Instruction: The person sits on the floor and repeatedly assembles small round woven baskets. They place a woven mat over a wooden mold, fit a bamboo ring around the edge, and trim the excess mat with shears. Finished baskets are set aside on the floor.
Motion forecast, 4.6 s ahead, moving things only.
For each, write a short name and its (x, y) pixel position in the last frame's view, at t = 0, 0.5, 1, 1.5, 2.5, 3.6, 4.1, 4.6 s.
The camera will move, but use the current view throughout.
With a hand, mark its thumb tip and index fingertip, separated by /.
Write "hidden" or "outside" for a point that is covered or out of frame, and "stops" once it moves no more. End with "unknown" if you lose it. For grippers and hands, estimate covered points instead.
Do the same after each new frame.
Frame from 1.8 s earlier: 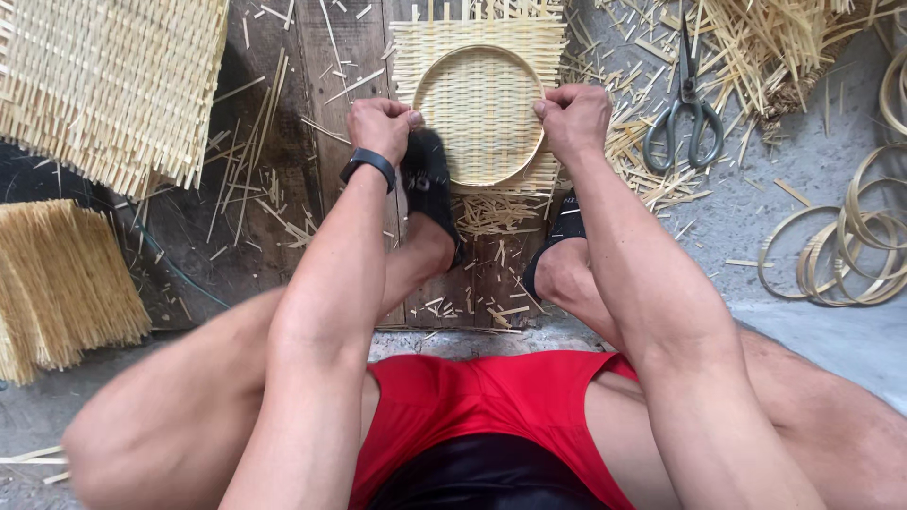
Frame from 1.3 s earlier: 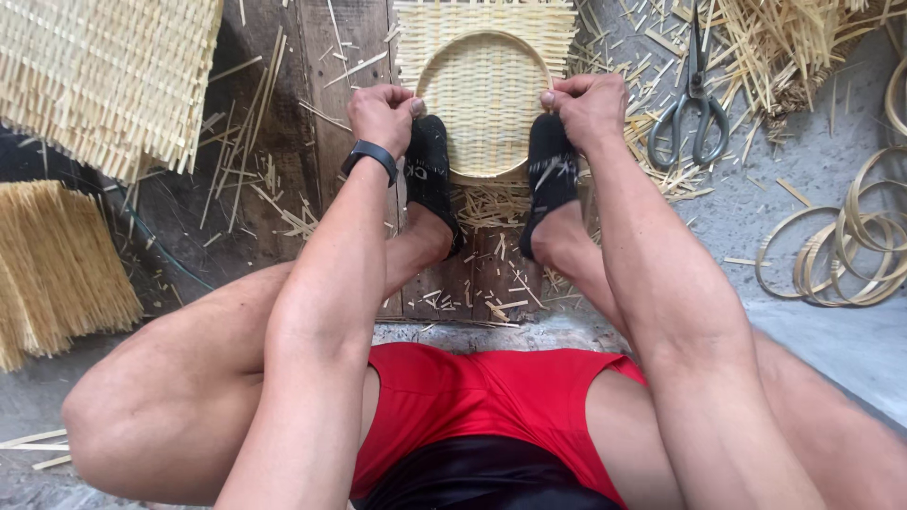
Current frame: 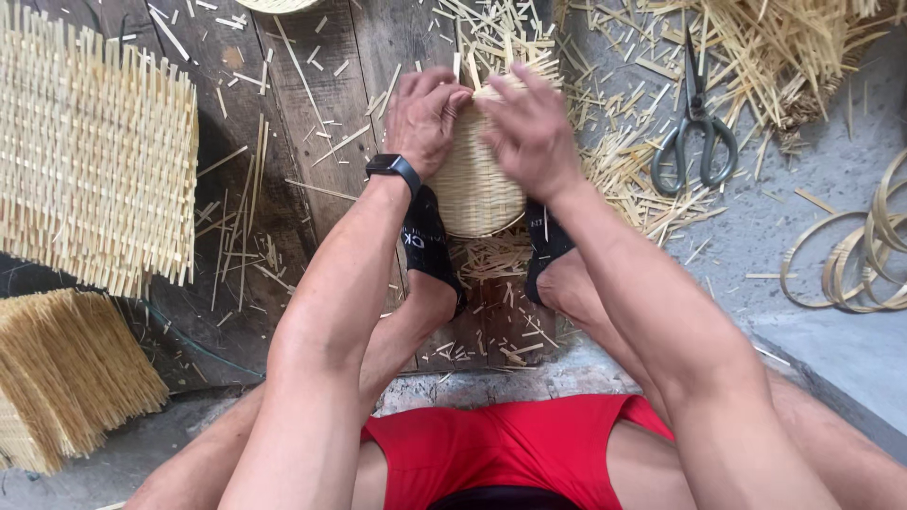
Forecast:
bamboo ring: (482, 163) (474, 168) (478, 156) (471, 158) (485, 160) (496, 166) (499, 169) (493, 174)
round wooden mold: hidden hidden (479, 150) (475, 152) (488, 157) (499, 168) (502, 172) (496, 177)
metal shears: (694, 113) (694, 113) (693, 103) (680, 140) (589, 161) (585, 140) (585, 135) (563, 126)
left hand: (468, 94)/(466, 93) (475, 115)/(462, 93) (476, 224)/(490, 212) (519, 166)/(458, 106) (526, 198)/(497, 128) (524, 214)/(495, 139) (511, 214)/(516, 141) (479, 218)/(524, 153)
right hand: (477, 130)/(481, 105) (545, 52)/(524, 59) (678, 157)/(694, 138) (658, 177)/(660, 164) (582, 189)/(625, 164) (613, 152)/(634, 145) (599, 153)/(629, 139) (598, 143)/(613, 131)

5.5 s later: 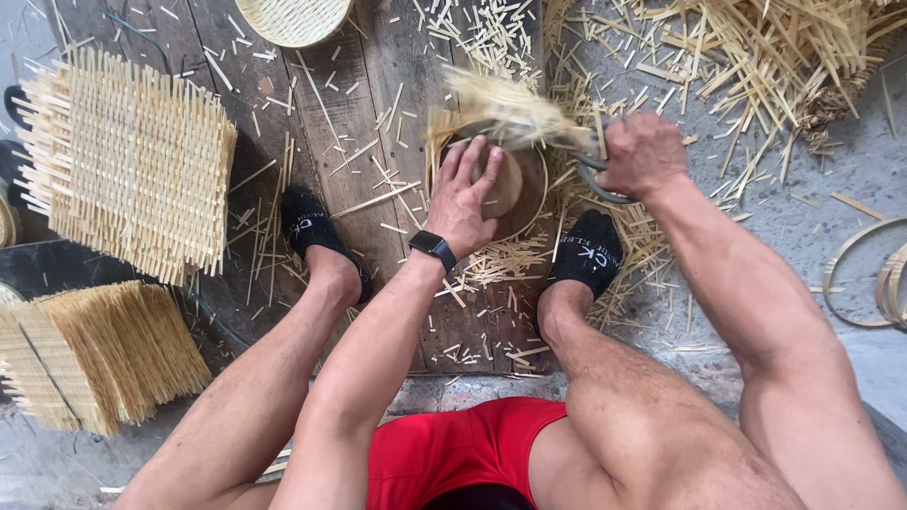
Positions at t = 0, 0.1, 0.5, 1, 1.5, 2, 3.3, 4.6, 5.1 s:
woven bamboo mat: hidden hidden hidden hidden hidden hidden hidden (474, 173) (450, 162)
bamboo ring: (489, 180) (489, 179) (493, 182) (496, 187) (495, 188) (494, 193) (498, 207) (476, 173) (452, 162)
round wooden mold: (493, 180) (494, 179) (497, 183) (499, 188) (498, 193) (496, 193) (497, 207) (554, 184) (576, 231)
metal shears: (584, 144) (588, 145) (582, 147) (585, 145) (570, 148) (688, 115) (691, 106) stops
left hand: (489, 221)/(501, 146) (513, 215)/(483, 136) (534, 211)/(499, 141) (534, 217)/(510, 144) (511, 237)/(532, 171) (521, 213)/(492, 159) (450, 200)/(442, 200) (419, 143)/(432, 175) (522, 182)/(508, 153)
right hand: (604, 155)/(629, 144) (609, 152)/(639, 148) (620, 158)/(634, 149) (612, 160)/(632, 147) (596, 169)/(624, 145) (658, 140)/(728, 117) (548, 199)/(553, 198) (593, 179)/(539, 175) (628, 228)/(581, 213)

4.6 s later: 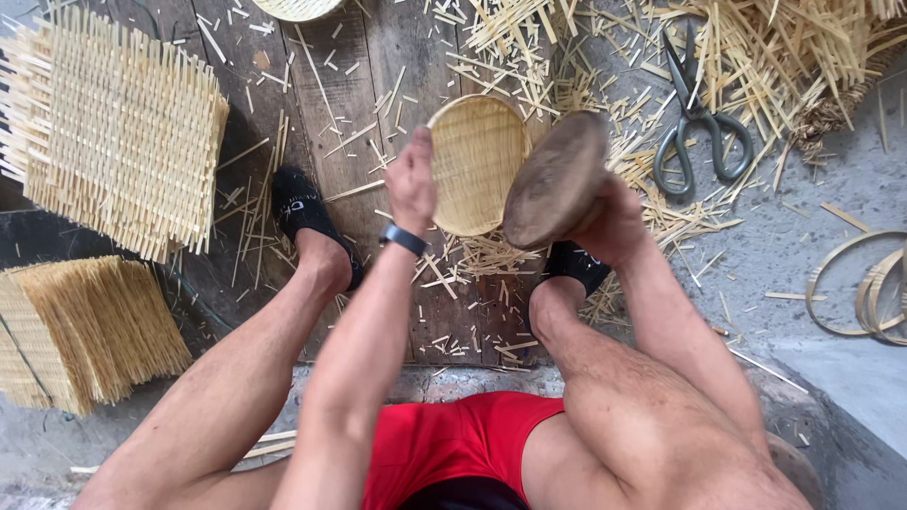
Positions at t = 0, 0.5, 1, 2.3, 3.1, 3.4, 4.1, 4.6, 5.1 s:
woven bamboo mat: (475, 164) (450, 152) outside outside stops
bamboo ring: (476, 164) (453, 152) outside outside stops
round wooden mold: (556, 180) (572, 229) (588, 213) (480, 145) (480, 145) hidden hidden hidden hidden
woven bamboo mat: (113, 130) (113, 130) (113, 130) (98, 114) (249, 29) (471, 147) (483, 178) stops
bunch of bamboo rings: (864, 286) (864, 286) (864, 286) (864, 286) (864, 286) (864, 286) (864, 286) outside (809, 275)
left hand: (420, 130)/(430, 164) (521, 177)/(509, 147) (324, 3)/outside (233, 130)/(138, 96) (292, 152)/(272, 113) (453, 231)/(457, 200) (395, 187)/(370, 164) (302, 203)/(280, 189) (318, 205)/(307, 191)
right hand: (596, 177)/(541, 170) (625, 229)/(578, 211) (644, 212)/(594, 194) (557, 156)/(539, 166) (589, 145)/(553, 150) (539, 158)/(541, 142) (679, 181)/(692, 178) (829, 288)/outside (685, 271)/(694, 271)

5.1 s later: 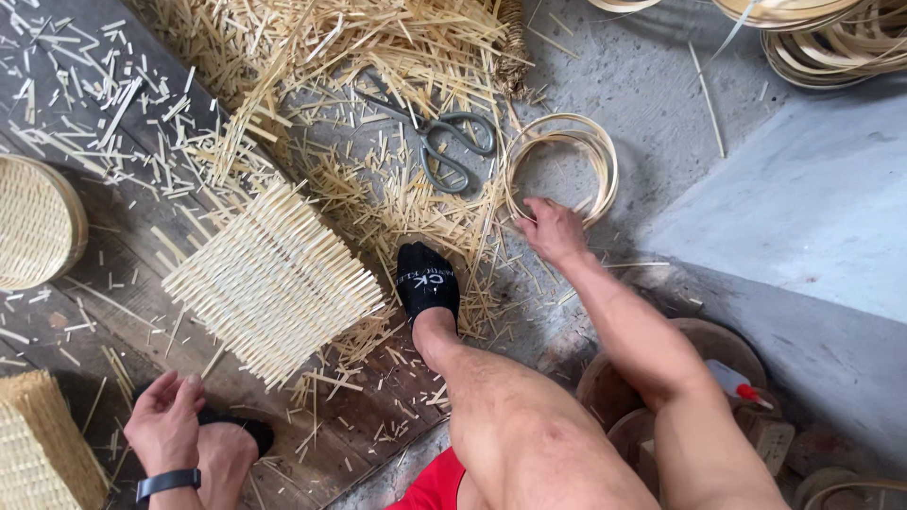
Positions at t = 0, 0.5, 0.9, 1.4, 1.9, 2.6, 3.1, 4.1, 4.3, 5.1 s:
woven bamboo mat: (274, 283) (274, 283) (274, 283) (274, 283) (274, 283) (274, 283) (274, 283) (274, 283) (274, 283) (244, 261)
bamboo ring: hidden hidden hidden (418, 171) (334, 207) (257, 270) (205, 260) (287, 246) (288, 244) (295, 251)
bunch of bamboo rings: (563, 170) (565, 176) (560, 175) (542, 195) (544, 175) (538, 170) stops
left hand: (191, 379)/(177, 374) (132, 358)/(114, 351) (162, 331)/(145, 320) (394, 223)/(384, 189) (233, 232)/(252, 206) (110, 261)/(153, 292) (94, 282)/(134, 285) (236, 269)/(228, 272) (240, 271)/(232, 275) (236, 270)/(225, 266)
right hand: (520, 217)/(530, 212) (572, 179)/(577, 179) (567, 175)/(570, 172) (465, 220)/(470, 213) (514, 181)/(518, 166) (256, 149)/(298, 204) (233, 192)/(234, 171) (324, 205)/(322, 196) (324, 204)/(322, 193) (321, 222)/(335, 199)

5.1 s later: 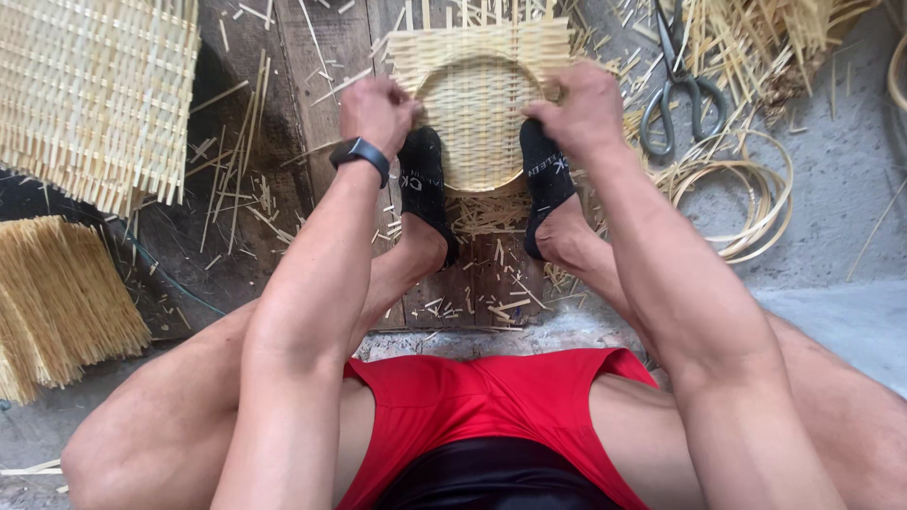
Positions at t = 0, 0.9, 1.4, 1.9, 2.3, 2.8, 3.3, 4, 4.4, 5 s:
round wooden mold: hidden hidden hidden (466, 135) (475, 128) (489, 129) (487, 129) (489, 131) stops
metal shears: (677, 79) (677, 79) (677, 79) (670, 85) (663, 93) (597, 130) (570, 100) (577, 97) (568, 109) (561, 99)
woven bamboo mat: (479, 102) (495, 130) (486, 145) (499, 147) (492, 124) (505, 123) (500, 118) (498, 120) (495, 116) (503, 117)
bamboo ring: (479, 122) (474, 148) (459, 137) (470, 138) (472, 132) (485, 131) stops
left hand: (416, 98)/(406, 88) (461, 69)/(462, 71) (460, 104)/(442, 72) (460, 205)/(462, 197) (510, 136)/(467, 77) (519, 166)/(495, 85) (505, 171)/(490, 88) (507, 179)/(494, 101) (517, 174)/(475, 91) (501, 178)/(502, 102)
right hand: (526, 114)/(550, 103) (481, 74)/(478, 76) (556, 80)/(580, 96) (635, 135)/(642, 126) (647, 139)/(672, 119) (593, 161)/(626, 129) (591, 115)/(613, 102) (603, 115)/(622, 106) (600, 116)/(613, 113) (582, 120)/(608, 95)

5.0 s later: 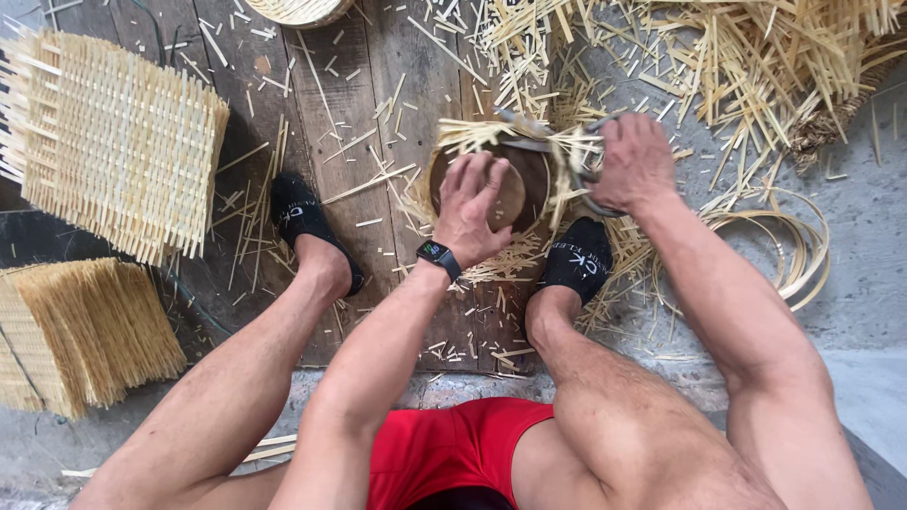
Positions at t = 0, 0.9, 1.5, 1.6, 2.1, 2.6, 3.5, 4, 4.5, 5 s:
round wooden mold: (492, 188) (489, 187) (490, 181) (490, 181) (486, 183) (484, 188) (481, 224) (470, 211) (469, 199) (472, 202)
metal shears: (570, 147) (576, 158) (584, 152) (575, 155) (583, 157) (625, 122) (675, 158) stops
bamboo ring: (490, 184) (489, 185) (490, 181) (490, 181) (485, 183) (481, 188) (482, 224) (472, 213) (470, 202) (473, 203)
left hand: (505, 227)/(501, 157) (503, 232)/(503, 151) (516, 212)/(488, 140) (510, 217)/(493, 144) (496, 231)/(516, 168) (489, 238)/(508, 166) (487, 163)/(478, 150) (429, 183)/(414, 176) (407, 195)/(417, 201) (439, 226)/(444, 225)
right hand: (593, 167)/(620, 143) (593, 158)/(618, 141) (588, 168)/(622, 148) (591, 170)/(620, 151) (600, 167)/(621, 158) (620, 152)/(648, 152) (524, 199)/(528, 201) (521, 210)/(531, 210) (524, 204)/(525, 208) (527, 215)/(527, 218)

